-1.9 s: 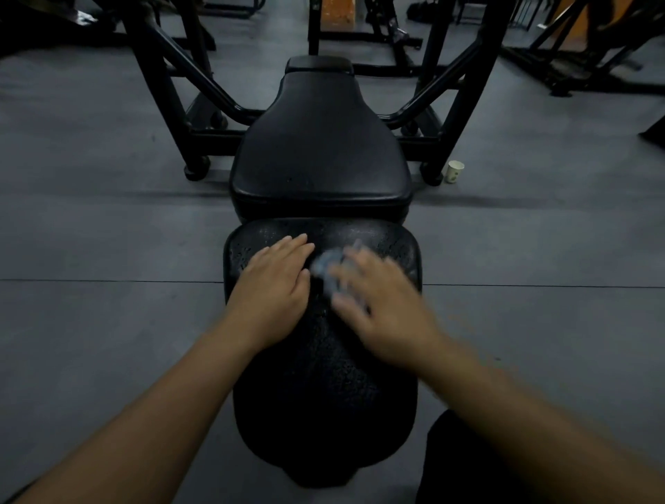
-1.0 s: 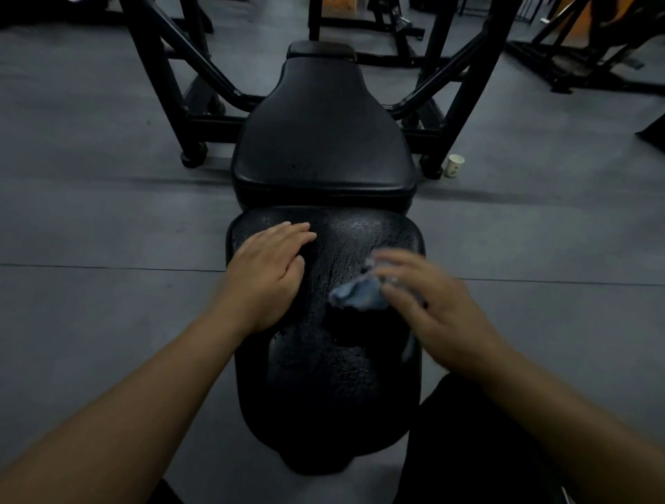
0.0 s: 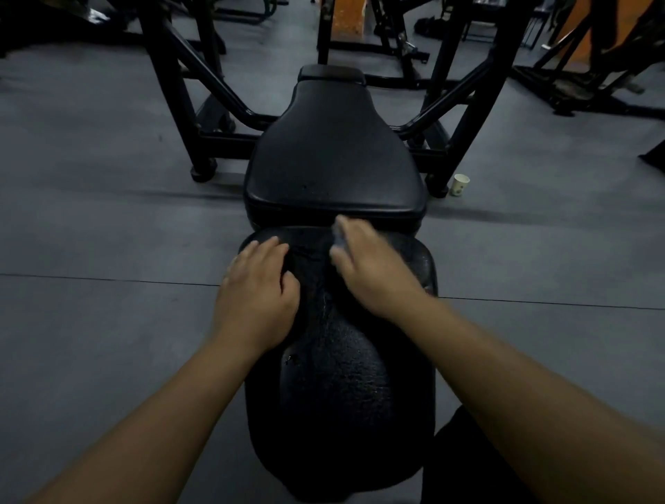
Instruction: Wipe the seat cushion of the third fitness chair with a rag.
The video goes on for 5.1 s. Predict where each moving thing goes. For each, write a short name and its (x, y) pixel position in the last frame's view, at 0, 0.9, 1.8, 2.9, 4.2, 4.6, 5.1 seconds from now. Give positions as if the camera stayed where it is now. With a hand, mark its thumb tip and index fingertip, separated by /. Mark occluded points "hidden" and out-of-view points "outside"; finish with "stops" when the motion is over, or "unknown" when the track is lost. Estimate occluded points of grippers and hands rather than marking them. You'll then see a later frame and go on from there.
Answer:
blue cleaning rag: (342, 239) (314, 337) (302, 296) (301, 300) (378, 328) (371, 295) (363, 269)
left hand: (288, 272)/(286, 244) (266, 285)/(260, 251) (302, 290)/(295, 242) (313, 296)/(296, 259) (321, 260)/(315, 230) (323, 260)/(318, 229) (331, 234)/(323, 204)
right hand: (333, 250)/(335, 225) (352, 356)/(320, 354) (341, 227)/(340, 200) (359, 273)/(350, 253) (356, 304)/(344, 290) (361, 293)/(354, 254) (354, 226)/(346, 219)

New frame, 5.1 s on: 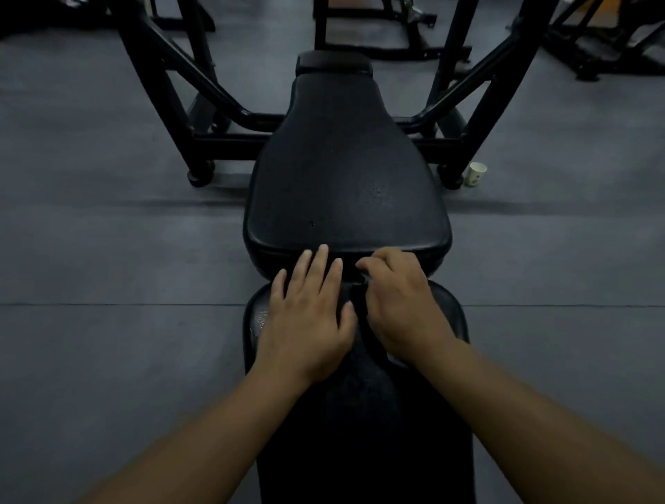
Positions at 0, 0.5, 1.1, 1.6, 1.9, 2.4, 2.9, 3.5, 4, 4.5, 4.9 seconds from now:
blue cleaning rag: (387, 333) (490, 163) (368, 154) (389, 212) (371, 236) (374, 209) (314, 208) (304, 208) (295, 205) (333, 211) (328, 190)
left hand: (348, 300)/(337, 255) (422, 99)/(359, 77) (291, 126)/(280, 114) (320, 210)/(311, 196) (318, 207)/(312, 195) (308, 199)/(300, 185) (276, 191)/(276, 178) (281, 183)/(277, 169) (296, 183)/(280, 173) (344, 214)/(336, 184) (337, 196)/(330, 170)
right hand: (374, 283)/(363, 269) (510, 149)/(471, 102) (379, 130)/(371, 133) (354, 202)/(367, 189) (370, 225)/(360, 206) (371, 186)/(387, 173) (289, 208)/(296, 188) (296, 191)/(290, 170) (334, 196)/(337, 188) (353, 178)/(353, 175) (346, 183)/(348, 180)

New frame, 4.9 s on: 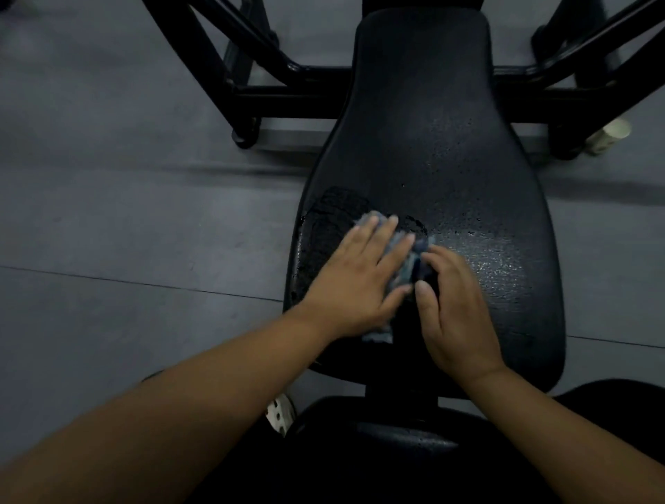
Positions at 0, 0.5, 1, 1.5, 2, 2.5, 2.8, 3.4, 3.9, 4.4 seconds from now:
blue cleaning rag: (393, 265) (336, 268) (391, 279) (469, 257) (447, 291) (437, 257) (429, 214) (449, 224) (470, 185) (401, 225)
left hand: (405, 281)/(399, 230) (328, 258)/(323, 220) (343, 262)/(336, 228) (385, 268)/(378, 232) (387, 273)/(378, 238) (385, 233)/(371, 197) (385, 231)/(369, 201) (378, 230)/(373, 197) (378, 230)/(372, 196) (382, 189)/(378, 162)
right hand: (420, 281)/(423, 256) (334, 314)/(335, 272) (395, 307)/(390, 279) (485, 264)/(482, 237) (455, 315)/(445, 278) (456, 271)/(437, 244) (426, 262)/(413, 223) (460, 227)/(446, 199) (468, 180)/(478, 157) (403, 221)/(396, 199)

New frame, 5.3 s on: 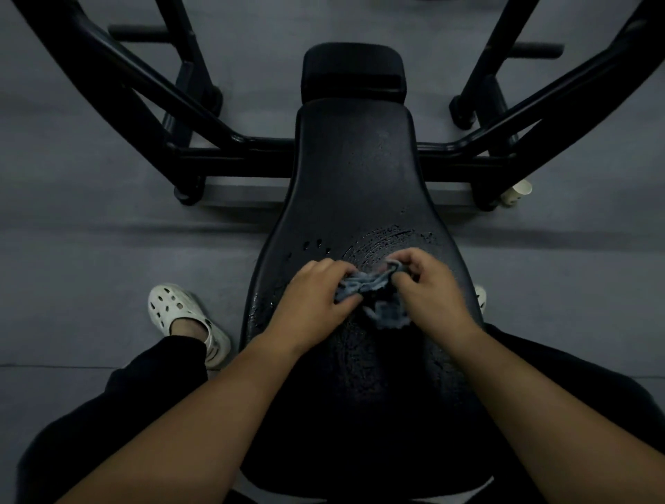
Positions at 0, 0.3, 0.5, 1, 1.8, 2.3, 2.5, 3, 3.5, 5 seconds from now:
blue cleaning rag: (376, 293) (370, 271) (377, 260) (365, 290) (387, 253) (334, 270) (349, 301) (331, 314) (314, 278) (297, 276)
left hand: (356, 295)/(356, 276) (338, 255)/(322, 258) (324, 239)/(322, 267) (298, 279)/(294, 260) (294, 282)/(295, 260) (288, 285)/(292, 262) (279, 289)/(290, 261) (374, 344)/(360, 292) (358, 308)/(338, 258) (323, 287)/(303, 251)
right hand: (395, 273)/(384, 264) (407, 243)/(401, 247) (424, 219)/(422, 223) (364, 288)/(391, 270) (347, 258)/(376, 232) (306, 309)/(313, 272) (349, 346)/(339, 308) (377, 304)/(380, 276) stops

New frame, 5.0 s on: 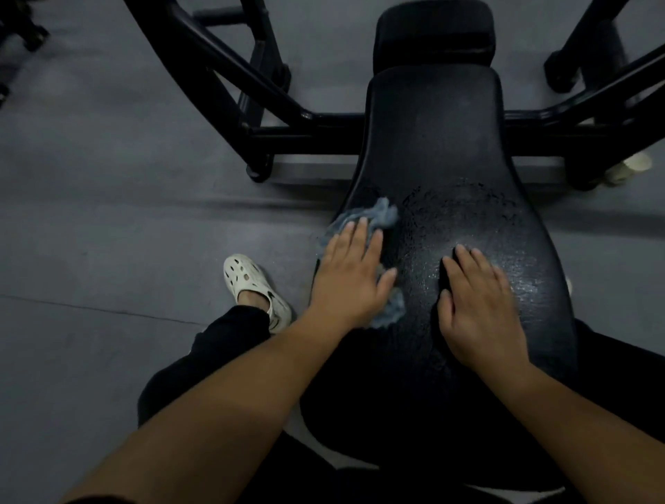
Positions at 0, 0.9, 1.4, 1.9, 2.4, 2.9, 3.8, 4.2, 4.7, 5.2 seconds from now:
blue cleaning rag: (364, 255) (384, 209) (399, 262) (443, 240) (438, 262) (471, 220) (474, 174) (459, 188) (465, 185) (470, 130)
left hand: (390, 267)/(370, 229) (409, 223)/(396, 191) (352, 267)/(354, 233) (379, 256)/(367, 223) (381, 252)/(369, 222) (400, 216)/(388, 188) (408, 174)/(399, 150) (412, 166)/(401, 143) (410, 160)/(404, 138) (399, 176)/(393, 156)
right hand: (446, 292)/(450, 260) (450, 294)/(451, 263) (361, 264)/(376, 225) (410, 271)/(415, 236) (412, 306)/(409, 266) (445, 246)/(441, 216) (453, 167)/(460, 145) (434, 210)/(430, 188) (447, 185)/(439, 167) (446, 123)/(450, 105)

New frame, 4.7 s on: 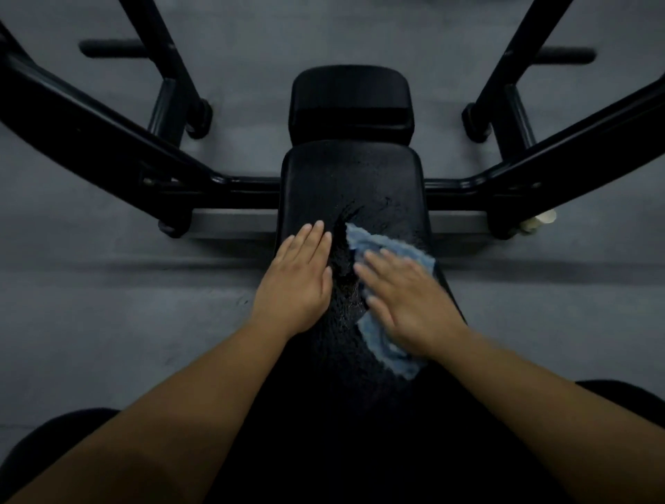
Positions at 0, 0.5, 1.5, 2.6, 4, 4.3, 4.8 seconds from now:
blue cleaning rag: (391, 293) (393, 223) (380, 261) (373, 241) (314, 215) (298, 238) (313, 173)
left hand: (329, 266)/(323, 231) (318, 281)/(312, 250) (323, 274)/(315, 247) (324, 223)/(315, 196) (335, 247)/(324, 216) (309, 275)/(303, 238) (338, 200)/(328, 171)
right hand: (371, 297)/(363, 267) (367, 217)/(372, 192) (378, 268)/(390, 233) (370, 244)/(359, 214) (359, 282)/(365, 246) stops

